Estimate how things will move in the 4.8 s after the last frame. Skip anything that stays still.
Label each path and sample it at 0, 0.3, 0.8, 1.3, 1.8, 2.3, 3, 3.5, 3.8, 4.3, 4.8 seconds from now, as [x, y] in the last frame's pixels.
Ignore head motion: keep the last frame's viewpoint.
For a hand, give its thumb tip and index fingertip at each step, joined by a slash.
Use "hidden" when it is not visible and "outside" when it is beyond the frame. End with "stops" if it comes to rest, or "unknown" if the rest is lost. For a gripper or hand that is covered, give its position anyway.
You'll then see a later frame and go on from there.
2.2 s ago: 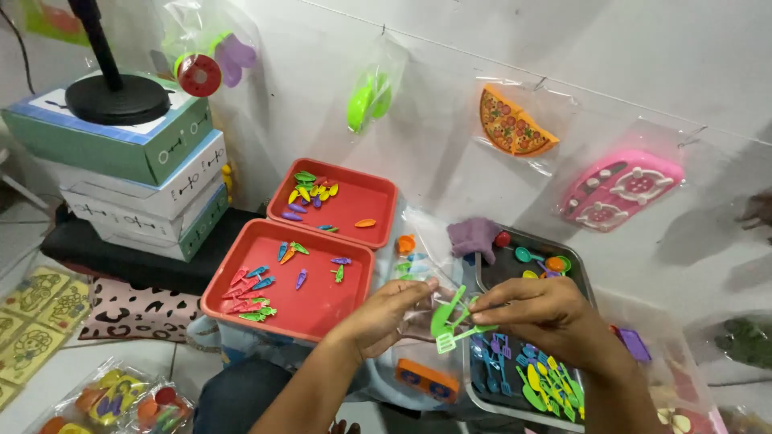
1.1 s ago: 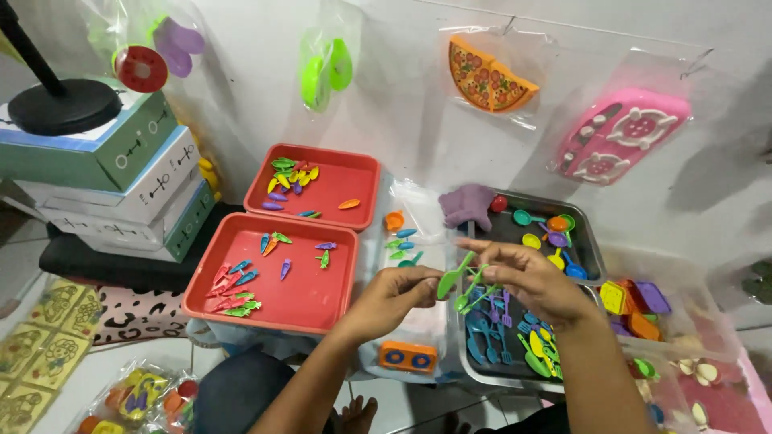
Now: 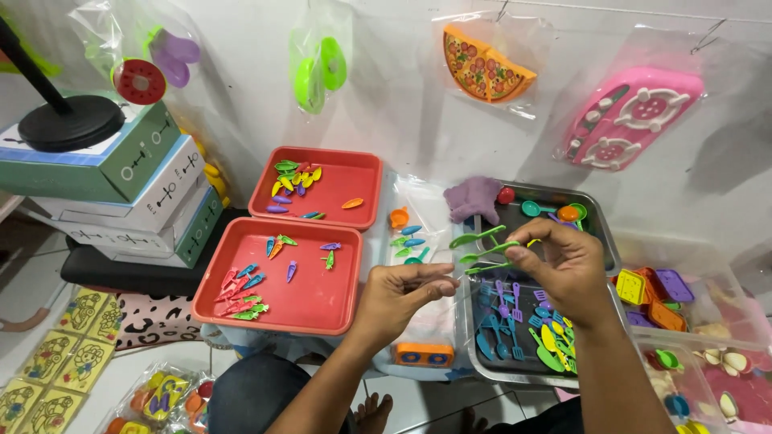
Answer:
orange toy stove: [423, 356] [423, 357] [422, 361] [423, 363] [425, 350] [428, 345] [440, 324] [444, 328] [445, 330] [448, 314] [444, 309]
bunch of green toy utensils: [485, 251] [482, 261] [460, 285] [456, 295] [457, 279] [452, 271] [453, 281] [463, 289] [459, 291] [464, 274] [460, 271]
clear plastic bag: [431, 316] [430, 317] [432, 322] [433, 326] [438, 311] [447, 280] [461, 258] [472, 250] [464, 245] [467, 259] [460, 266]
left hand: [449, 286]/[451, 263] [448, 287]/[450, 263] [452, 292]/[456, 280] [450, 290]/[455, 276] [450, 308]/[455, 284] [453, 302]/[456, 284] [451, 310]/[449, 308] [441, 332]/[448, 316] [444, 331]/[451, 316] [447, 335]/[453, 314] [439, 325]/[442, 306]
right hand: [508, 252]/[511, 247] [503, 257]/[505, 255] [481, 287]/[482, 280] [465, 303]/[467, 282] [477, 279]/[475, 272] [474, 254]/[464, 244] [471, 264]/[463, 244] [478, 246]/[475, 235] [459, 289]/[450, 265] [455, 272]/[455, 263] [485, 242]/[469, 240]

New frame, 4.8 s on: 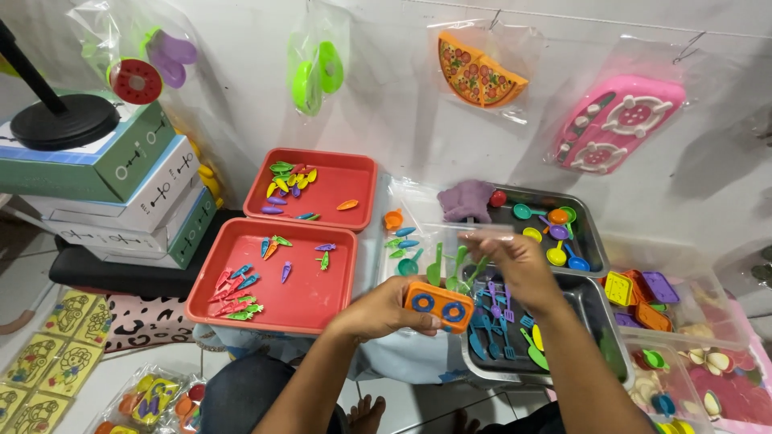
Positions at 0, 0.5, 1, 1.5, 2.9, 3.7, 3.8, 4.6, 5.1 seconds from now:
orange toy stove: [439, 307] [440, 303] [436, 297] [440, 298] [438, 299] [434, 290] [434, 290] [443, 300] [440, 297]
bunch of green toy utensils: [456, 270] [449, 268] [451, 267] [452, 266] [450, 263] [446, 251] [449, 254] [460, 263] [452, 264]
right hand: [480, 242]/[465, 240] [469, 270]/[468, 253] [474, 265]/[470, 248] [460, 262]/[466, 252] [467, 262]/[474, 251] [471, 262]/[468, 250] [482, 254]/[473, 245] [464, 261]/[457, 247] [468, 266]/[469, 256]

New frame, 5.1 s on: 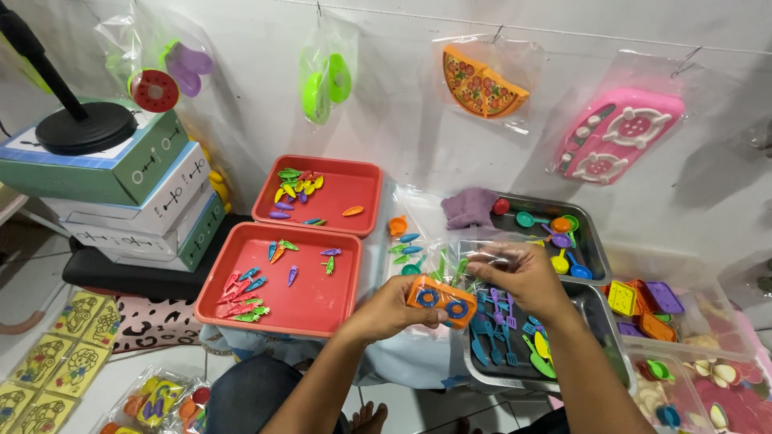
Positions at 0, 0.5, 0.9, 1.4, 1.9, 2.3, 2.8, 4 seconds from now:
orange toy stove: [442, 303] [441, 298] [439, 297] [441, 296] [448, 296] [449, 291] [444, 290] [411, 345]
bunch of green toy utensils: [454, 270] [455, 268] [454, 267] [454, 271] [456, 274] [459, 274] [451, 273] [411, 324]
clear plastic bag: [460, 270] [461, 263] [461, 263] [463, 263] [461, 263] [464, 263] [455, 265] [411, 287]
left hand: [443, 318]/[442, 300] [439, 315]/[442, 289] [443, 313]/[445, 283] [445, 311]/[450, 282] [444, 314]/[448, 284] [442, 308]/[448, 279] [445, 304]/[450, 271] [401, 249]/[405, 237]
right hand: [470, 271]/[470, 262] [481, 262]/[479, 250] [481, 259]/[479, 246] [484, 254]/[484, 244] [464, 270]/[468, 260] [463, 272]/[466, 260] [468, 272]/[464, 263] [425, 232]/[422, 226]

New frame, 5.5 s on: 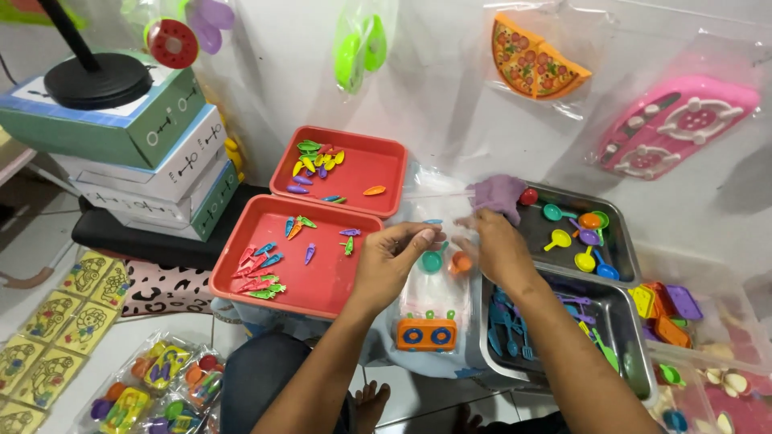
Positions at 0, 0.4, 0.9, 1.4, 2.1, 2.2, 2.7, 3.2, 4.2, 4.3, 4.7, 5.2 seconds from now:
orange toy stove: [426, 334] [419, 340] [411, 336] [445, 324] [439, 343] [436, 342] [438, 345] [439, 342] [440, 342] [440, 342] [443, 342] [443, 331]
bunch of green toy utensils: [429, 315] [423, 318] [417, 317] [455, 314] [442, 326] [441, 326] [444, 330] [446, 329] [447, 329] [447, 330] [449, 329] [450, 317]
clear plastic bag: [432, 280] [425, 285] [419, 294] [461, 286] [447, 299] [446, 298] [449, 305] [449, 307] [451, 308] [451, 308] [455, 299] [462, 278]
pair of blue toy fish: [434, 227] [453, 213] [480, 193] [518, 288] [535, 239] [530, 237] [501, 245] [492, 249] [480, 255] [480, 255] [470, 252] [476, 259]
left hand: [432, 233]/[441, 226] [434, 240]/[442, 233] [432, 242]/[441, 234] [467, 281]/[476, 270] [454, 256]/[460, 254] [458, 255]/[462, 247] [468, 282]/[472, 267] [473, 280]/[474, 270] [471, 269]/[476, 266] [469, 269]/[475, 265] [466, 267]/[472, 260] [468, 283]/[472, 272]
right hand: [459, 242]/[461, 227] [436, 222]/[436, 217] [495, 203]/[498, 188] [527, 299]/[524, 286] [538, 254]/[535, 243] [529, 251]/[529, 244] [491, 257]/[491, 244] [483, 261]/[480, 254] [484, 266]/[477, 255] [484, 265]/[477, 253] [471, 268]/[470, 240] [509, 253]/[535, 178]

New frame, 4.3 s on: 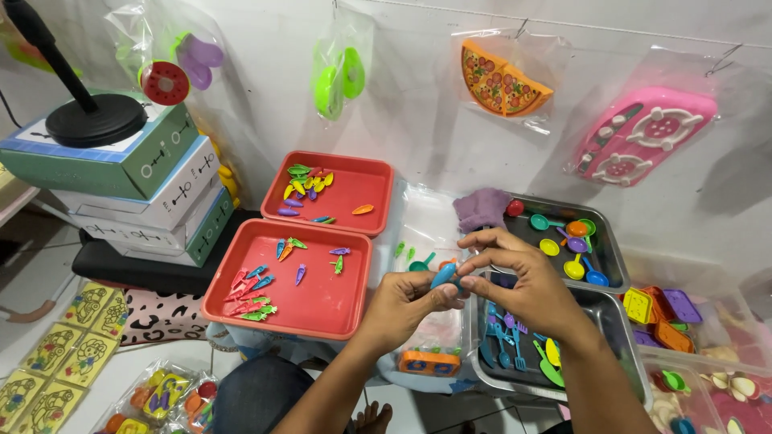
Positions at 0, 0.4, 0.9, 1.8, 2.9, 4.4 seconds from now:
orange toy stove: [429, 363] [432, 362] [433, 352] [444, 332] [459, 323] [452, 296]
clear plastic bag: [437, 328] [441, 319] [447, 296] [460, 279] [475, 251] [461, 258]
pair of blue toy fish: [448, 277] [445, 273] [454, 278] [462, 275] [468, 289] [467, 276]
left hand: [452, 288]/[459, 283] [449, 286]/[456, 279] [453, 302]/[457, 291] [453, 303]/[463, 293] [447, 354]/[460, 306] [448, 305]/[450, 281]
right hand: [464, 283]/[457, 272] [455, 287]/[452, 259] [485, 271]/[508, 195] [484, 257]/[480, 226] [474, 282]/[469, 260] [482, 267]/[473, 247]

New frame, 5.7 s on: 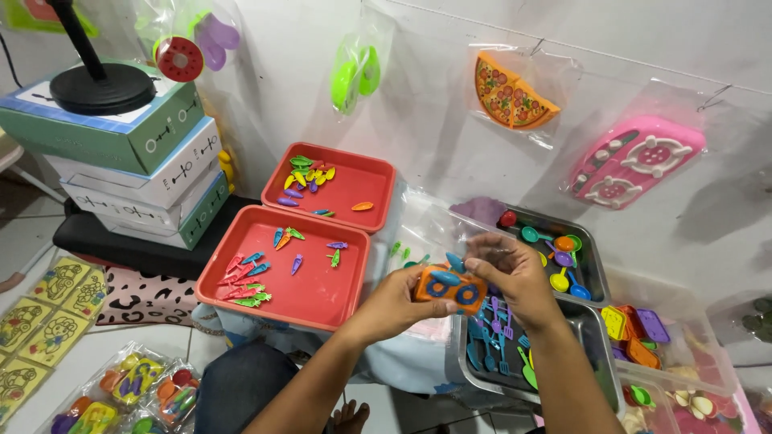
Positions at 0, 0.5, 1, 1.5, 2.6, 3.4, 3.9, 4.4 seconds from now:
orange toy stove: [451, 289] [453, 288] [454, 289] [452, 291] [452, 287] [404, 315] stops
clear plastic bag: [464, 256] [456, 261] [459, 261] [458, 263] [453, 262] [412, 269] stops
pair of blue toy fish: [450, 270] [448, 274] [450, 282] [446, 284] [444, 281] [393, 315] stops
left hand: [453, 308]/[450, 280] [444, 287]/[447, 281] [454, 301]/[455, 279] [450, 301]/[450, 282] [450, 290]/[452, 276] [422, 252]/[425, 231] [430, 256]/[430, 243] [427, 253]/[430, 241]
right hand: [470, 266]/[472, 243] [469, 265]/[466, 249] [475, 257]/[476, 248] [462, 261]/[463, 256] [467, 262]/[467, 245] [431, 317]/[420, 292] [448, 261]/[446, 246] [422, 253]/[414, 238]

